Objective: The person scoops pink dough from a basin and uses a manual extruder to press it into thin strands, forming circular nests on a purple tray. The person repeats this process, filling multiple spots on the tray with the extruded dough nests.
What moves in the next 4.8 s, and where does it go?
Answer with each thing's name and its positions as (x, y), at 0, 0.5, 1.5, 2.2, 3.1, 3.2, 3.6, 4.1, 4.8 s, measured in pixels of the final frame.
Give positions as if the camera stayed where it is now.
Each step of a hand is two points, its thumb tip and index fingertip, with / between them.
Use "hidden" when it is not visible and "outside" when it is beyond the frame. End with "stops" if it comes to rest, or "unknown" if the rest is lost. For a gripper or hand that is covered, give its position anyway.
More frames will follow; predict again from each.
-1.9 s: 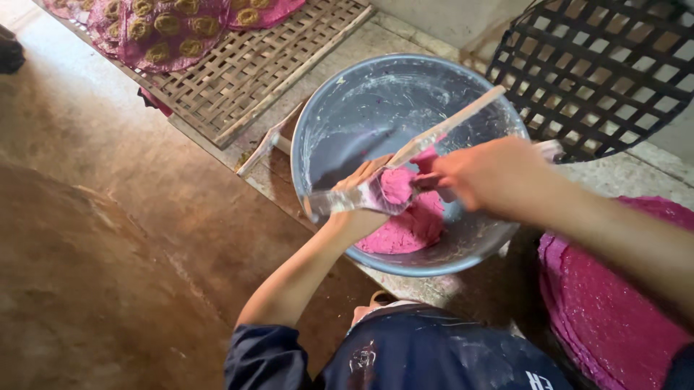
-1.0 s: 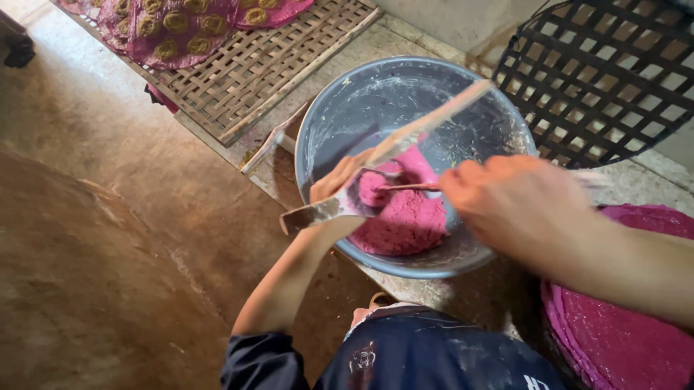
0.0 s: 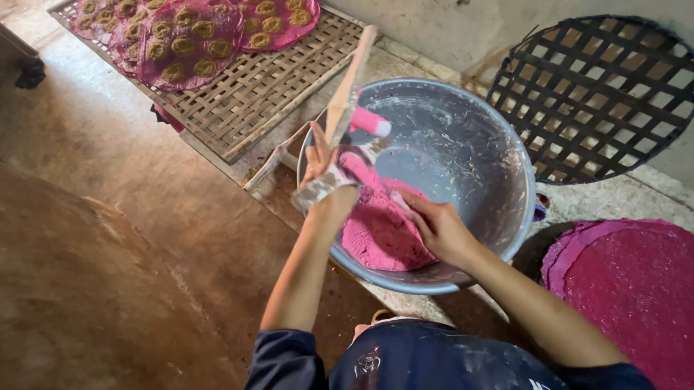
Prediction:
wooden-handled extruder barrel: (342, 171) (419, 216) (682, 273) (631, 285) (650, 275) (651, 283) (663, 265) (662, 253) (637, 248)
wooden-handled extruder plunger: (347, 103) (486, 154) outside (681, 281) outside outside outside outside (676, 239)
dough-covered metal knife: (396, 198) (370, 197) stops
left hand: (355, 168)/(332, 131) (418, 251)/(443, 232) (693, 307)/outside (595, 182)/(607, 191) (601, 162)/(616, 175) (601, 170)/(615, 182) (619, 160)/(653, 172) (564, 260)/(595, 239) (584, 152)/(609, 168)
right hand: (406, 210)/(396, 187) (514, 173)/(495, 131) outside outside/(683, 363) outside outside outside outside outside/(684, 304)

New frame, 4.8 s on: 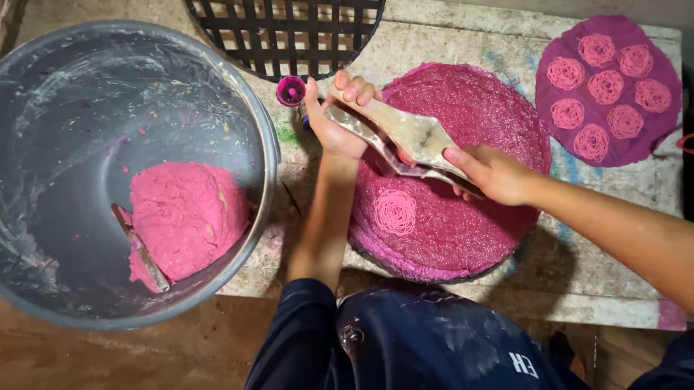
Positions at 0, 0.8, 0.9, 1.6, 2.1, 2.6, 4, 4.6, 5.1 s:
wooden-handled extruder barrel: (399, 160) (404, 142) (405, 148) (408, 119) (431, 127) (426, 117) (438, 95) (433, 84) (255, 345)
wooden-handled extruder plunger: (421, 136) (426, 117) (427, 122) (433, 99) (454, 100) (444, 94) (455, 72) (474, 64) (307, 388)
left hand: (309, 82)/(338, 91) (311, 59)/(340, 68) (312, 71)/(339, 79) (382, 129)/(390, 107) (365, 41)/(382, 41) (358, 40)/(367, 57) (390, 63)/(419, 83) (406, 103)/(418, 67) (289, 382)/(309, 330)
right hand: (451, 150)/(453, 183) (460, 129)/(463, 159) (460, 134)/(465, 168) (466, 117)/(464, 134) (489, 114)/(486, 154) (471, 104)/(480, 133) (486, 89)/(499, 113) (498, 120)/(500, 100) (361, 377)/(378, 324)

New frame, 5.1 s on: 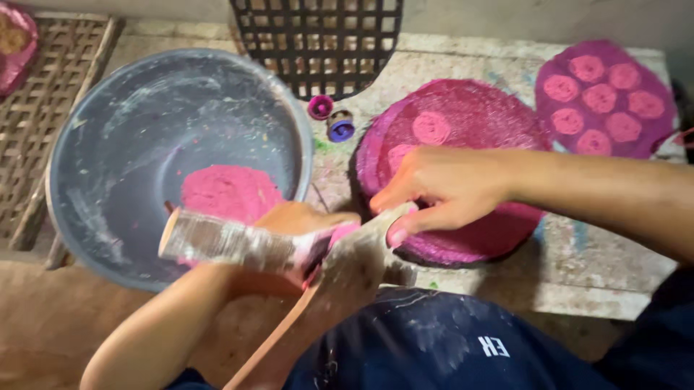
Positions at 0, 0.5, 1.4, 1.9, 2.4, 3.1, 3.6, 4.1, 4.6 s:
wooden-handled extruder barrel: (309, 258) (26, 314) (15, 306) (21, 302) (42, 297) outside (10, 298) (57, 285) outside
wooden-handled extruder plunger: (352, 265) (179, 306) outside (13, 216) (59, 223) outside outside (77, 199) outside
dough-covered metal knife: (171, 210) (171, 210) (188, 224) (200, 234) (88, 271) (138, 249) (170, 236) (98, 257) (97, 220)
left hand: (335, 288)/(350, 250) (64, 345)/(104, 297) (47, 301)/(11, 274) (64, 281)/(1, 263) (63, 282)/(34, 255) outside (49, 283)/outside (83, 276)/(50, 252) (35, 273)/(1, 256)
right hand: (393, 250)/(405, 227) (228, 277)/(222, 239) (162, 275)/(161, 247) (197, 249)/(197, 237) (100, 301)/(59, 298) (164, 269)/(173, 262) (145, 253)/(142, 247) (85, 267)/(63, 275) (103, 242)/(75, 231)

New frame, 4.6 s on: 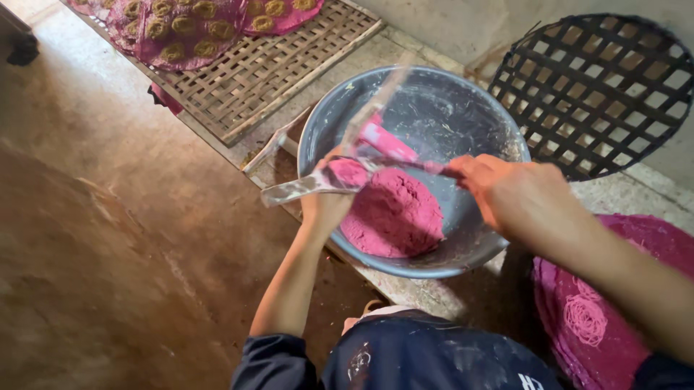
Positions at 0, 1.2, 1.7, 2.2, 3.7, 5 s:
wooden-handled extruder barrel: (338, 177) (447, 238) (616, 312) outside outside outside
wooden-handled extruder plunger: (369, 119) (543, 183) outside outside outside outside
dough-covered metal knife: (423, 167) (363, 201) stops
round purple mesh-lined tray: (623, 303) (623, 303) (623, 303) outside outside outside
left hand: (367, 179)/(354, 155) (458, 273)/(476, 245) outside/(672, 372) (668, 323)/(625, 264) (657, 228)/(682, 240) (670, 209)/outside
right hand: (465, 190)/(443, 170) (589, 191)/(517, 145) outside outside outside outside

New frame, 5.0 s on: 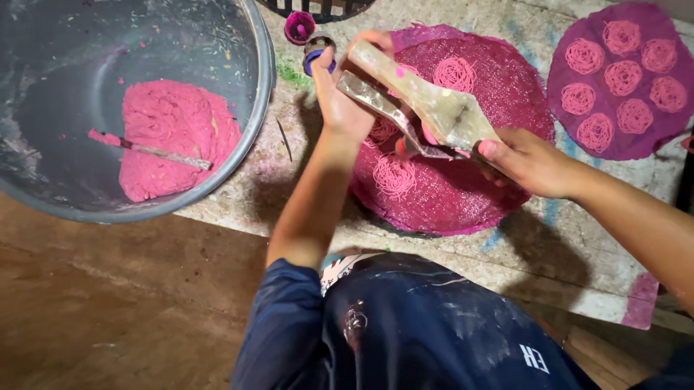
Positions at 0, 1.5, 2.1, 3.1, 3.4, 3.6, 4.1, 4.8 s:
wooden-handled extruder barrel: (414, 139) (496, 114) (426, 118) (438, 111) (455, 89) (449, 90) (489, 71) (516, 95)
wooden-handled extruder plunger: (447, 115) (545, 106) (457, 98) (467, 87) (484, 65) (476, 68) (521, 51) (559, 80)
left hand: (330, 51)/(374, 54) (383, 160)/(385, 140) (349, 30)/(376, 46) (355, 20)/(380, 35) outside/(407, 4) (404, 43)/(431, 60) (409, 116)/(422, 101) (408, 110)/(425, 95)
right hand: (482, 143)/(486, 170) (568, 152)/(510, 159) (483, 120)/(486, 144) (495, 105)/(500, 142) (515, 88)/(514, 110) (505, 93)/(501, 107) (544, 86)/(529, 109) (587, 114)/(554, 134)

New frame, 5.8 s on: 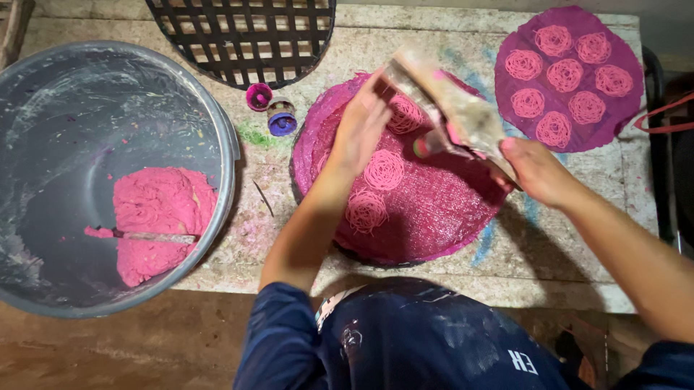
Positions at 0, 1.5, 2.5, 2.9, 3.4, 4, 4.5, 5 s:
wooden-handled extruder barrel: (439, 132) (436, 132) (484, 112) (485, 172) (243, 350) outside outside outside
wooden-handled extruder plunger: (468, 116) (451, 110) (510, 98) (518, 154) outside (16, 382) outside outside
dough-covered metal knife: (142, 236) (142, 236) (142, 236) (142, 236) (142, 236) (116, 272) (94, 302) (37, 263)
left hand: (369, 102)/(388, 70) (376, 66)/(380, 83) (399, 161)/(405, 143) (407, 189)/(421, 145) (224, 284)/(228, 239) outside outside outside
right hand: (503, 141)/(492, 172) (486, 118)/(494, 139) (540, 132)/(515, 150) (531, 213)/(517, 207) (332, 387)/(303, 310) (53, 331)/(16, 330) (61, 349)/(67, 332) (3, 348)/outside

